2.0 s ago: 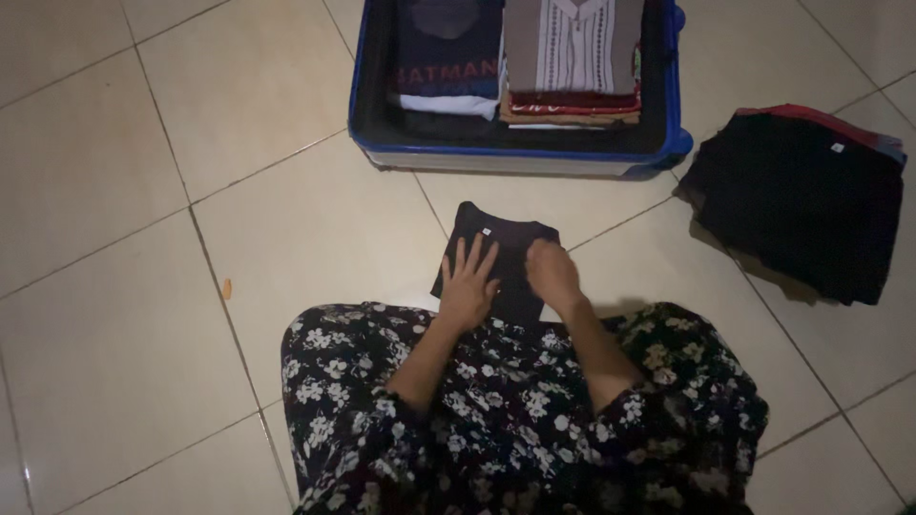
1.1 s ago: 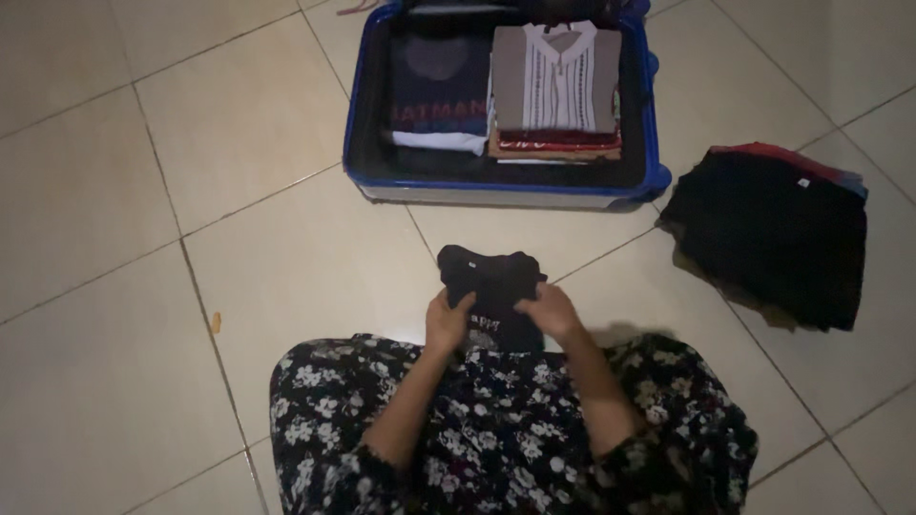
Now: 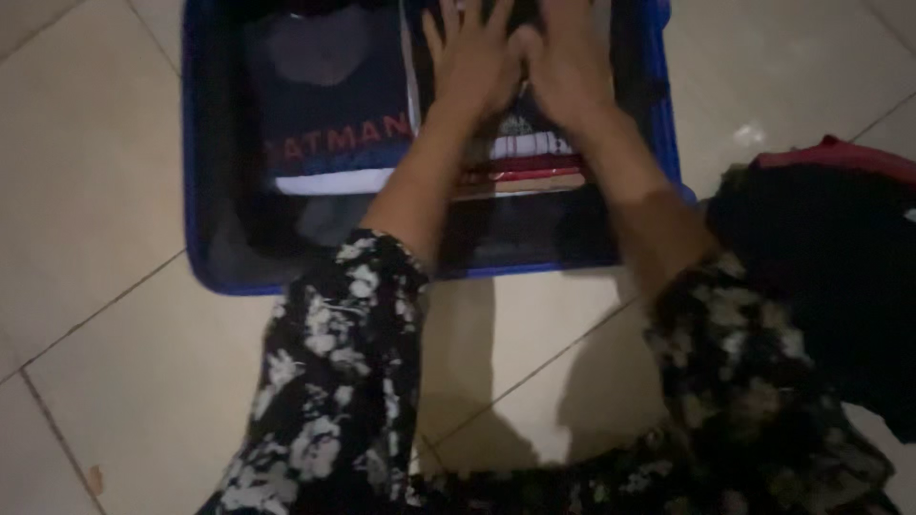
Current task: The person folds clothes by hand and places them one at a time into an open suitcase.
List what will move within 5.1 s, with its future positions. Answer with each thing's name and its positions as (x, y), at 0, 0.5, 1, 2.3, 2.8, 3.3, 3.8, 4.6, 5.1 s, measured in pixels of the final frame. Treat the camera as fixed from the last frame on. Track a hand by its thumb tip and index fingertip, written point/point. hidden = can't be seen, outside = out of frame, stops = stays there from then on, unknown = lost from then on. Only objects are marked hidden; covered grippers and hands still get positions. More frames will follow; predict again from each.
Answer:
black T-shirt with Happy print: (515, 50) (514, 50) (498, 88) stops
black pants with red and gray stripe: (830, 272) (830, 272) (830, 272) (835, 235) (517, 366) (487, 364) (535, 422) outside (467, 514)
left hand: (525, 26)/outside (515, 44)/(506, 1) (545, 247)/(548, 218) (579, 387)/(545, 340) (426, 422)/(447, 398) (438, 425)/(447, 411) outside outside/(378, 499) outside/(350, 510)
right hand: (527, 42)/outside (524, 49)/outside (569, 224)/(581, 192) (839, 273)/(830, 270) outside/(498, 495) (509, 434)/(509, 421) (575, 466)/(573, 393) outside outside

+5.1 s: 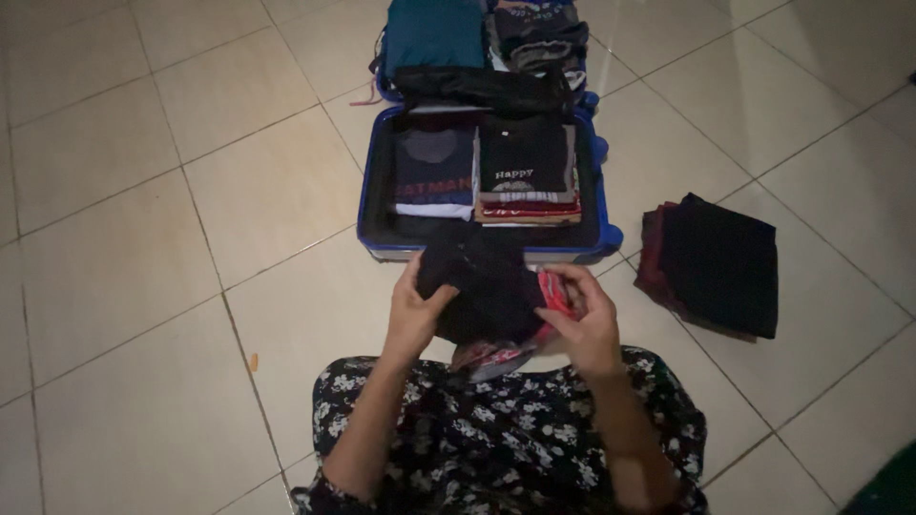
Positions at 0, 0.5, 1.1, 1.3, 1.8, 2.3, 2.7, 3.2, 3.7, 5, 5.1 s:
black pants with red and gray stripe: (491, 303) (505, 299) (499, 323) (517, 299) (549, 261) (531, 258) (523, 255) (490, 292) (478, 298) (484, 261) (484, 265)
left hand: (458, 291)/(449, 251) (495, 312)/(488, 274) (464, 315)/(485, 281) (448, 275)/(450, 230) (438, 200)/(443, 155) (429, 177)/(443, 151) (523, 217)/(506, 149) (449, 250)/(456, 224) (454, 262)/(446, 234) (401, 211)/(389, 185) (424, 224)/(413, 197)
right hand: (535, 314)/(541, 269) (488, 355)/(488, 300) (540, 318)/(543, 296) (599, 292)/(614, 268) (689, 221)/(725, 153) (692, 168)/(682, 131) (510, 245)/(514, 184) (524, 283)/(530, 255) (513, 298)/(511, 275) (594, 267)/(610, 249) (589, 259)/(608, 235)

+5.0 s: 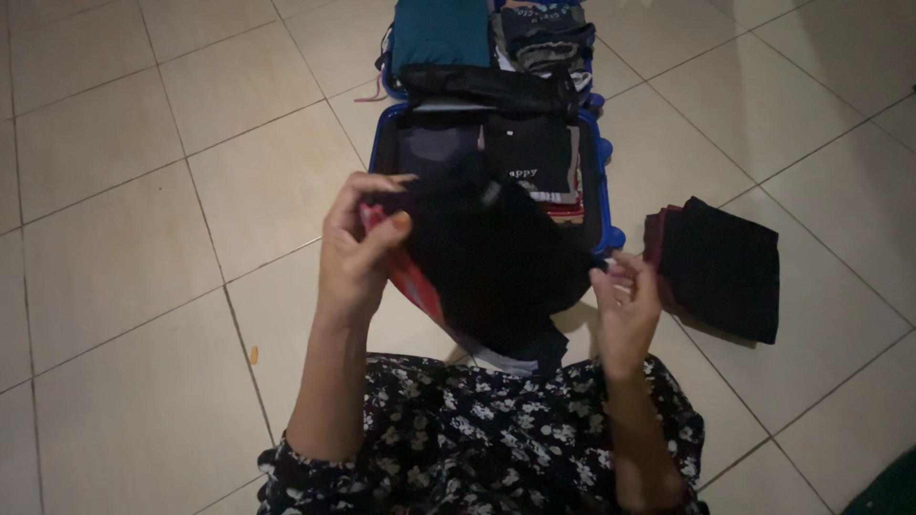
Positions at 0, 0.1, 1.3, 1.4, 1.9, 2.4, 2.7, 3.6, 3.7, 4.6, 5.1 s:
black pants with red and gray stripe: (484, 265) (483, 268) (605, 270) (564, 220) (606, 218) (566, 249) (514, 306) (495, 313) (498, 313) (511, 218) (524, 182)
left hand: (400, 213)/(389, 188) (424, 227)/(413, 199) (473, 173)/(483, 136) (455, 113)/(450, 95) (493, 76)/(501, 48) (477, 179)/(452, 135) (453, 293)/(434, 234) (451, 247)/(451, 243) (451, 248)/(449, 238) (480, 150)/(440, 81) (467, 68)/(465, 28)
right hand: (593, 273)/(609, 254) (588, 264)/(608, 240) (780, 200)/(781, 212) (743, 212)/(773, 221) (780, 158)/(825, 115) (600, 246)/(642, 185) (450, 356)/(442, 311) (544, 242)/(541, 245) (546, 241)/(542, 241) (483, 291)/(530, 257) (514, 283)/(526, 268)

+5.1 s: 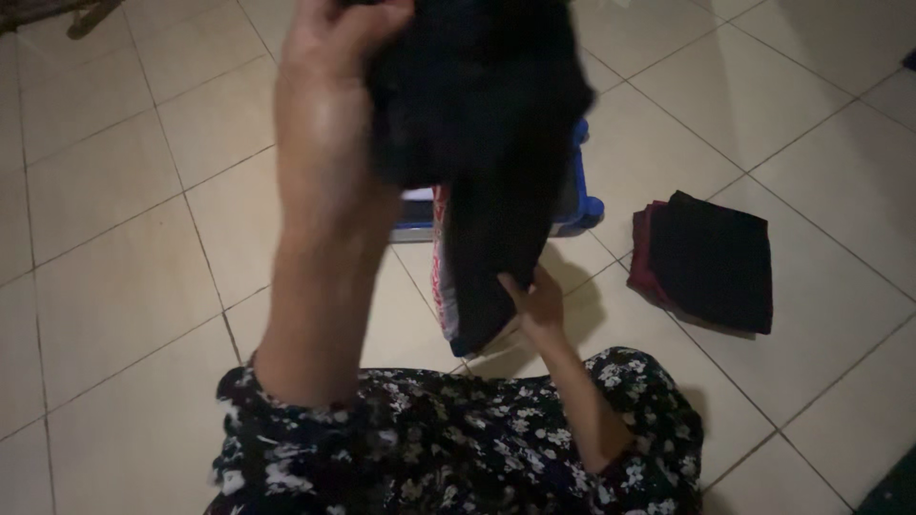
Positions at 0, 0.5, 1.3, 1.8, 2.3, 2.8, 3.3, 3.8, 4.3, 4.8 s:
black pants with red and gray stripe: (494, 164) (413, 176) (420, 292) (428, 295) (430, 297) (439, 295) (450, 295) (455, 314) (489, 240) (495, 230)
left hand: (393, 20)/outside (236, 139)/(245, 69) (455, 325)/(457, 298) (475, 354)/(471, 323) (481, 364)/(479, 342) (451, 349)/(446, 324) (467, 287)/(468, 273) (483, 301)/(484, 285) (448, 188)/(449, 192) (394, 154)/(405, 182)
right hand: (499, 276)/(512, 261) (596, 279)/(594, 249) (580, 312)/(588, 321) (582, 292)/(589, 281) (579, 323)/(599, 323) (544, 331)/(561, 331) (532, 339)/(534, 350) (508, 342)/(510, 356) (572, 252)/(576, 226) (605, 152)/(577, 157)

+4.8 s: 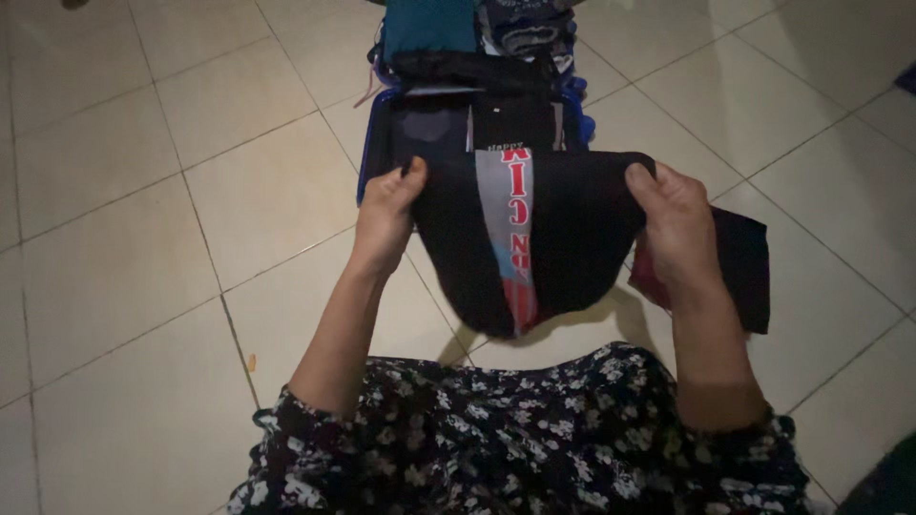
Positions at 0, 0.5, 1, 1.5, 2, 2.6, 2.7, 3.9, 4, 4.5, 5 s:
black pants with red and gray stripe: (522, 236) (517, 261) (519, 283) (535, 327) (546, 310) (537, 321) (538, 319) (541, 262) (542, 240) (516, 333) (511, 354)
left hand: (423, 157)/(431, 184) (427, 189)/(444, 200) (425, 240)/(438, 230) (421, 276)/(446, 262) (462, 277)/(472, 263) (480, 278)/(490, 262) (478, 278)/(488, 264) (475, 199)/(464, 172) (474, 184)/(471, 156) (456, 390)/(468, 374) (471, 352)/(473, 340)
right hand: (632, 166)/(604, 169) (643, 196)/(623, 205) (641, 221)/(621, 233) (668, 258)/(648, 257) (663, 278)/(663, 264) (637, 310)/(638, 305) (637, 309)/(637, 303) (636, 209)/(624, 192) (639, 189)/(628, 180) (580, 389)/(580, 382) (569, 432)/(569, 419)

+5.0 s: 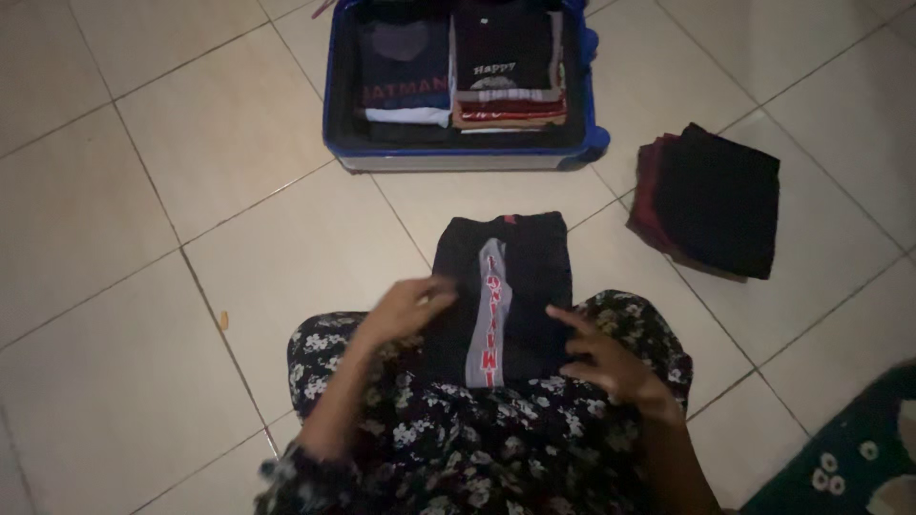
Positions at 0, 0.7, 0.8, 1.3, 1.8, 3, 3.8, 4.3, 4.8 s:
black pants with red and gray stripe: (499, 298) (500, 278) (499, 279) (504, 262) (500, 261) (489, 268) (491, 267) (484, 253) (518, 27)
left hand: (456, 298)/(458, 285) (457, 267)/(472, 286) (430, 262)/(458, 281) (508, 271)/(514, 239) (490, 252)/(476, 224) (454, 272)/(421, 265) (453, 246)/(423, 222) (452, 246)/(446, 248) (471, 17)/(462, 33)
right hand: (560, 372)/(560, 360) (548, 234)/(550, 226) (548, 231)/(549, 223) (512, 254)/(521, 230) (545, 253)/(571, 245) (541, 257)/(565, 235) (516, 228)/(535, 205) (522, 246)/(526, 241) (564, 23)/(576, 14)

